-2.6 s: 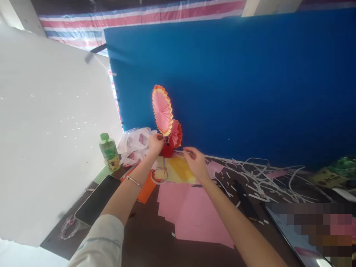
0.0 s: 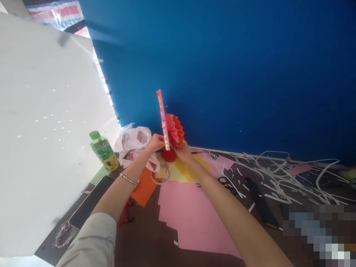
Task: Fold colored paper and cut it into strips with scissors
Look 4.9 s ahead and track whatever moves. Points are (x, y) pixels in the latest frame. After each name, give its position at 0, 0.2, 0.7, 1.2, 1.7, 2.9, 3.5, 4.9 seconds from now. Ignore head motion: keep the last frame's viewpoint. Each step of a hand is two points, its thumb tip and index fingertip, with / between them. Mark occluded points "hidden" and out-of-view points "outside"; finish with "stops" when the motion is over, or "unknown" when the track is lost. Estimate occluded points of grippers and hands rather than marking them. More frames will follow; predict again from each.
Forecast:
large pink pleated paper flower: (163, 119) (163, 118) (160, 119) (170, 125) (165, 125) (159, 126) stops
small pink and orange paper flower: (175, 131) (175, 131) (175, 132) (182, 135) (175, 134) (172, 133) stops
left hand: (168, 144)/(165, 142) (167, 144)/(167, 142) (167, 144)/(169, 141) (168, 145)/(169, 144) (167, 147)/(170, 139) (168, 180)/(176, 175) (161, 178)/(166, 180) (162, 182)/(168, 184)
right hand: (170, 142)/(170, 139) (170, 143)/(170, 139) (169, 147)/(170, 141) (169, 148)/(169, 141) (169, 150)/(170, 141) (301, 230)/(295, 230) unknown

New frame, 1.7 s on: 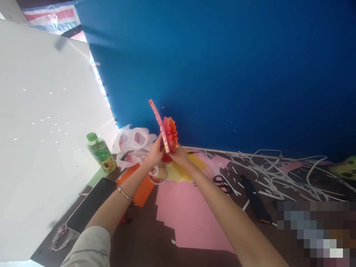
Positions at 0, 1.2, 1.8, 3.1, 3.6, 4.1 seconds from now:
left hand: (163, 147)/(167, 140) (165, 180)/(173, 175) (158, 178)/(163, 180) (159, 182)/(166, 184) (160, 182)/(166, 184) (177, 205)/(183, 192)
right hand: (166, 150)/(167, 141) (280, 218)/(274, 217) unknown

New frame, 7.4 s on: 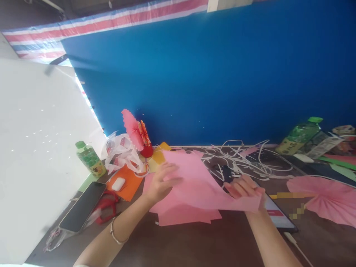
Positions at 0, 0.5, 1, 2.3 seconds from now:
pink paper sheet: (195, 187) (179, 197) (182, 193) (178, 185)
left hand: (168, 177)/(181, 180) (160, 196)/(167, 186) unknown
right hand: (258, 186)/(241, 189) (194, 192)/(192, 191) (197, 180)/(197, 181) (199, 176)/(201, 171)

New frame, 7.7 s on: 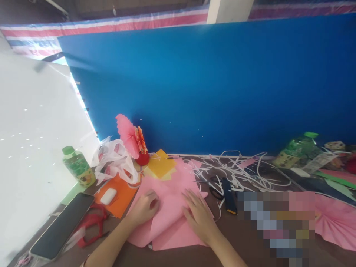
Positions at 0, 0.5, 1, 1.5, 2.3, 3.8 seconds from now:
left hand: (158, 202)/(158, 204) (159, 202)/(157, 207) (161, 203)/(158, 207) (158, 201)/(159, 204) (158, 199)/(157, 199) (160, 201)/(164, 193)
right hand: (184, 207)/(181, 192) (206, 192)/(201, 187) (210, 195)/(208, 182) (193, 212)/(190, 201) (189, 214)/(187, 199) (192, 212)/(188, 198)

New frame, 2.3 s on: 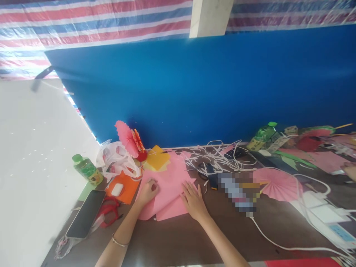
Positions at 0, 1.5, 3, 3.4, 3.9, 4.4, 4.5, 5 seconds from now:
left hand: (158, 187)/(157, 187) (160, 188)/(162, 182) (163, 185)/(163, 183) (175, 188)/(172, 184) (177, 192)/(172, 180) (178, 192)/(172, 179) (177, 191)/(172, 179) (168, 181)/(167, 171)
right hand: (182, 194)/(181, 184) (184, 193)/(181, 183) (184, 193)/(181, 183) (184, 193)/(181, 184) (183, 190)/(181, 184) (190, 176)/(197, 168) (186, 177)/(192, 172) (188, 176)/(192, 169)

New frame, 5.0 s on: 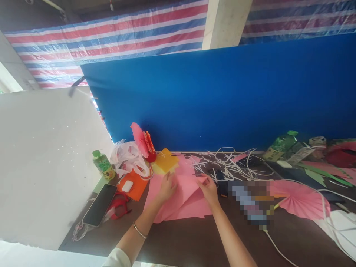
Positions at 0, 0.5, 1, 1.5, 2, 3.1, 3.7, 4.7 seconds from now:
pink paper sheet: (175, 197) (176, 206) stops
left hand: (175, 183)/(175, 174) (173, 179)/(170, 185) (170, 180)/(170, 186) (171, 180)/(173, 185) stops
right hand: (197, 180)/(200, 174) (197, 175)/(198, 173) (195, 174)/(194, 175) (196, 173)/(195, 175) (195, 173)/(195, 175) (196, 172)/(195, 174) (198, 171)/(198, 174) (199, 172)/(198, 172)

